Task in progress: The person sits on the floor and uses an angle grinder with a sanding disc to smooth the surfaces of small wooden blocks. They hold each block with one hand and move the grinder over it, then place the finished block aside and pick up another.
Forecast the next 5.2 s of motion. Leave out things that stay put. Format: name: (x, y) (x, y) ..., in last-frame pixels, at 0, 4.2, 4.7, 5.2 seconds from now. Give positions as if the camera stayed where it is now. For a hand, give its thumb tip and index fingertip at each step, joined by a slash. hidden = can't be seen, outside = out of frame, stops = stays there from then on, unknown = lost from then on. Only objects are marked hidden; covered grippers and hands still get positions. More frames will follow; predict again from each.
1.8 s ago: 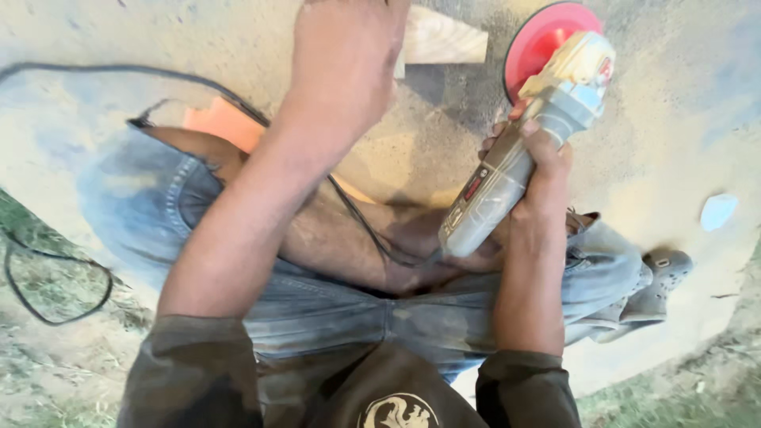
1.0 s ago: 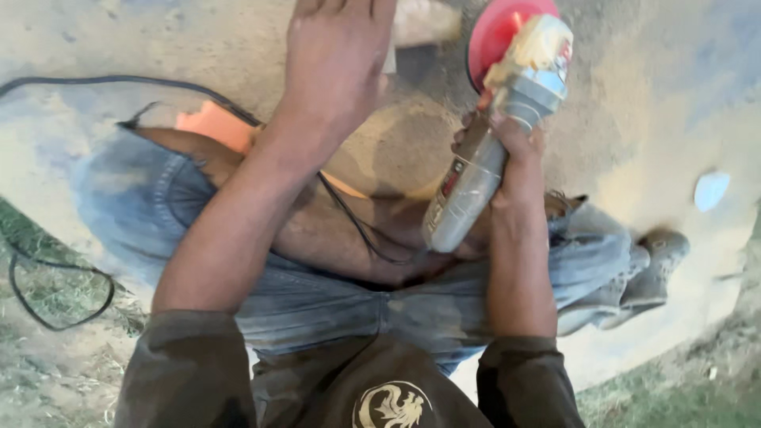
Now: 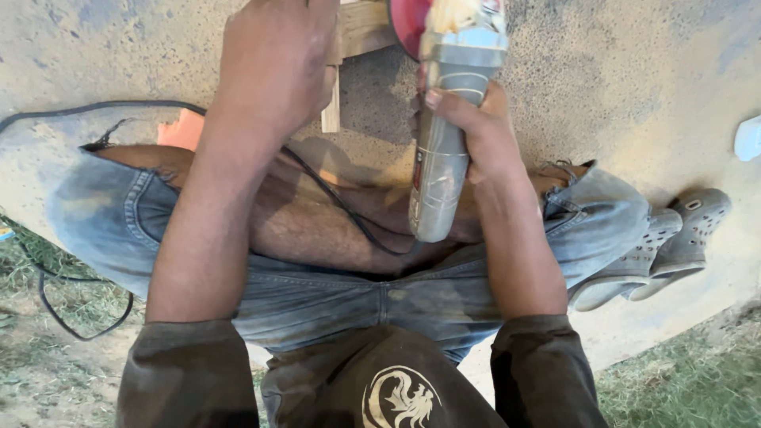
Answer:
grey angle grinder with red sanding disc: (452, 97) (484, 100) (475, 107) (500, 82)
right hand: (428, 101)/(426, 75) (475, 80)/(466, 64) (460, 96)/(453, 84) (496, 68)/(485, 57)

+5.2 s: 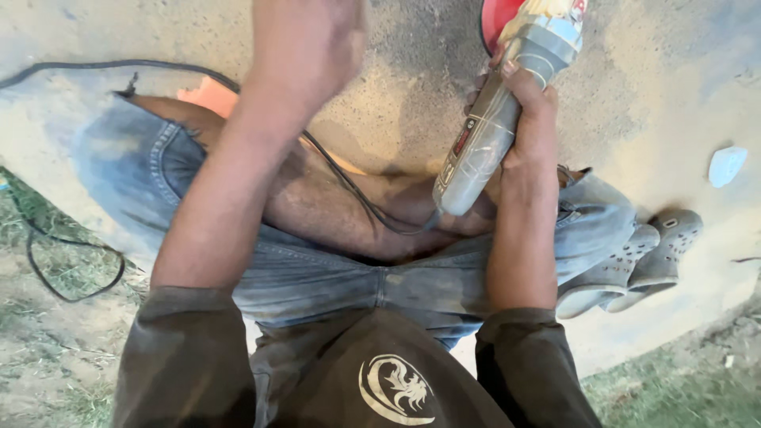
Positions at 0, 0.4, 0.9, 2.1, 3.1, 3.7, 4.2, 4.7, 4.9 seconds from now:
grey angle grinder with red sanding disc: (511, 83) (534, 88) (537, 100) (490, 100) (552, 99) (529, 116) (509, 92) (553, 118) (545, 111)
T-shaped wooden block: hidden (375, 26) outside outside outside outside outside outside outside
left hand: (362, 26)/(346, 16) (352, 99)/(326, 52) (351, 51)/(333, 7) (429, 32)/outside (440, 27)/outside (435, 31)/outside (427, 39)/outside (415, 39)/outside (399, 35)/outside
right hand: (509, 69)/(499, 60) (543, 61)/(525, 52) (534, 81)/(520, 60) (478, 79)/(470, 70) (558, 63)/(539, 58) (536, 94)/(517, 88) (516, 69)/(498, 64) (572, 79)/(550, 70) (569, 79)/(549, 76)

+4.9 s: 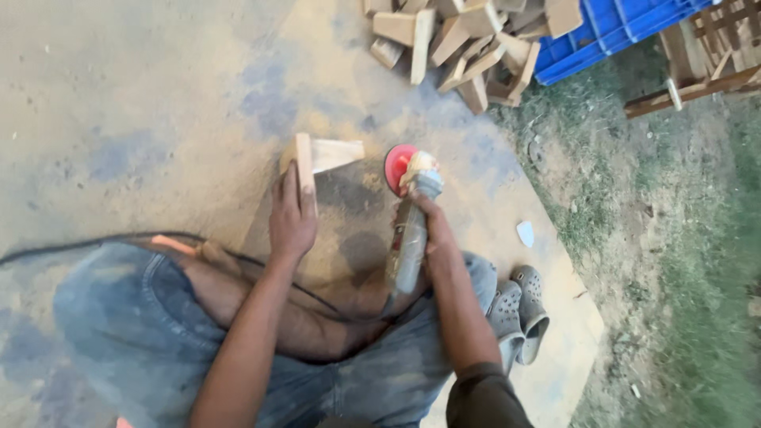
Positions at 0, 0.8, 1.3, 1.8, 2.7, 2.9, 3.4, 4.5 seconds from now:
T-shaped wooden block: (315, 160) (296, 161) (276, 151) (279, 169) (309, 167) (316, 170) (325, 180) (321, 186)
left hand: (310, 187)/(292, 162) (287, 172)/(262, 158) (275, 162)/(244, 151) (292, 211)/(253, 180) (307, 193)/(286, 194) (319, 193)/(285, 194) (334, 207)/(298, 171) (332, 204)/(296, 169)
right hand: (417, 195)/(406, 198) (410, 192)/(400, 187) (407, 192)/(396, 184) (407, 199)/(397, 193) (410, 203)/(401, 194) (413, 206)/(403, 195) (405, 206)/(393, 205) (410, 206)/(396, 208)

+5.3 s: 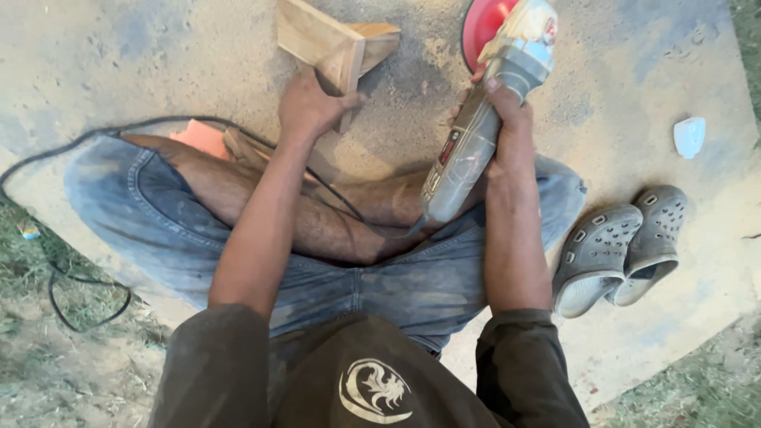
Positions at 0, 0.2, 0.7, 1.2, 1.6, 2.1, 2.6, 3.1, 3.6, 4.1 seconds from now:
grey angle grinder with red sanding disc: (490, 101) (490, 98) (476, 108) (431, 83) (432, 85) (434, 109) (436, 83) (457, 125) (445, 104) (441, 96)
T-shaped wooden block: (338, 48) (358, 33) (369, 25) (382, 9) outside outside (402, 2) (407, 13) (406, 15) (397, 24)
left hand: (362, 107)/(314, 74) (371, 102)/(332, 62) (361, 83)/(345, 15) (362, 73)/(361, 23) (373, 63)/(372, 17) (378, 70)/(375, 15) (384, 64)/(377, 17) (381, 70)/(376, 17) (380, 71)/(376, 17) (374, 72)/(373, 18)
right hand: (493, 83)/(480, 78) (489, 85)/(479, 76) (466, 113)/(464, 88) (423, 56)/(417, 63) (418, 55)/(418, 60) (424, 89)/(423, 92) (427, 58)/(424, 63) (456, 108)/(450, 108) (446, 88)/(438, 89) (438, 82)/(436, 82)

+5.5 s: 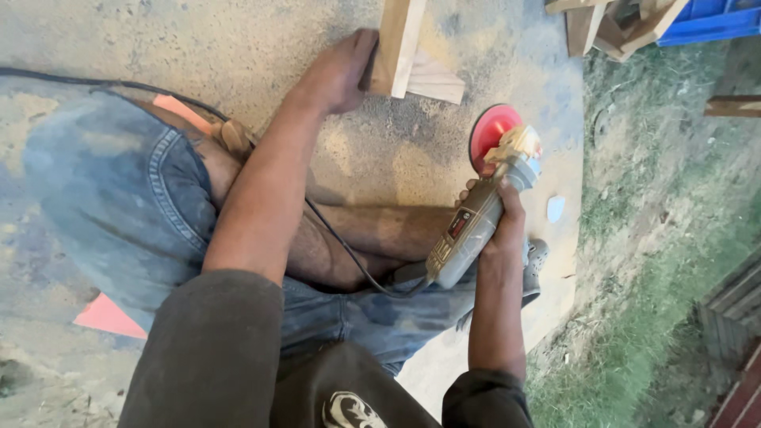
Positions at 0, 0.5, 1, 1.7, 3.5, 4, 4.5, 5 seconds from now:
grey angle grinder with red sanding disc: (487, 196) (455, 152) (482, 175) (476, 162) (417, 148) (423, 132) (419, 145) (470, 144)
T-shaped wooden block: (409, 57) (385, 43) (395, 42) (381, 49) hidden (359, 62) (355, 61) (352, 59)
left hand: (352, 91)/(374, 33) (357, 79)/(366, 22) (359, 72)/(363, 14) (373, 78)/outside unknown
right hand: (505, 179)/(487, 168) (450, 152)/(439, 139) (490, 160)/(473, 152) (487, 167)/(472, 144) (406, 143)/(401, 130) (415, 126)/(410, 119) (413, 135)/(405, 126) (475, 133)/(465, 123)

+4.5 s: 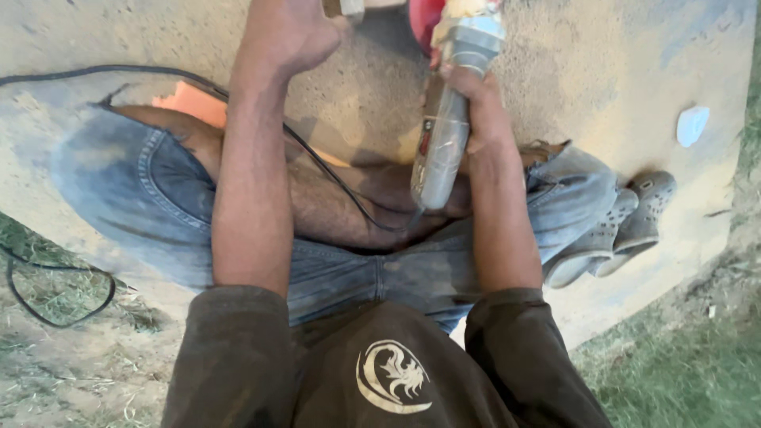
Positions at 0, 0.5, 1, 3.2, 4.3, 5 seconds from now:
grey angle grinder with red sanding disc: (455, 81) (525, 65) (495, 95) (506, 132) (482, 59) (459, 45)
right hand: (444, 69)/(438, 59) (527, 49)/(517, 37) (489, 90)/(478, 70) (511, 122)/(500, 103) (492, 62)/(477, 46) (407, 72)/(433, 81)

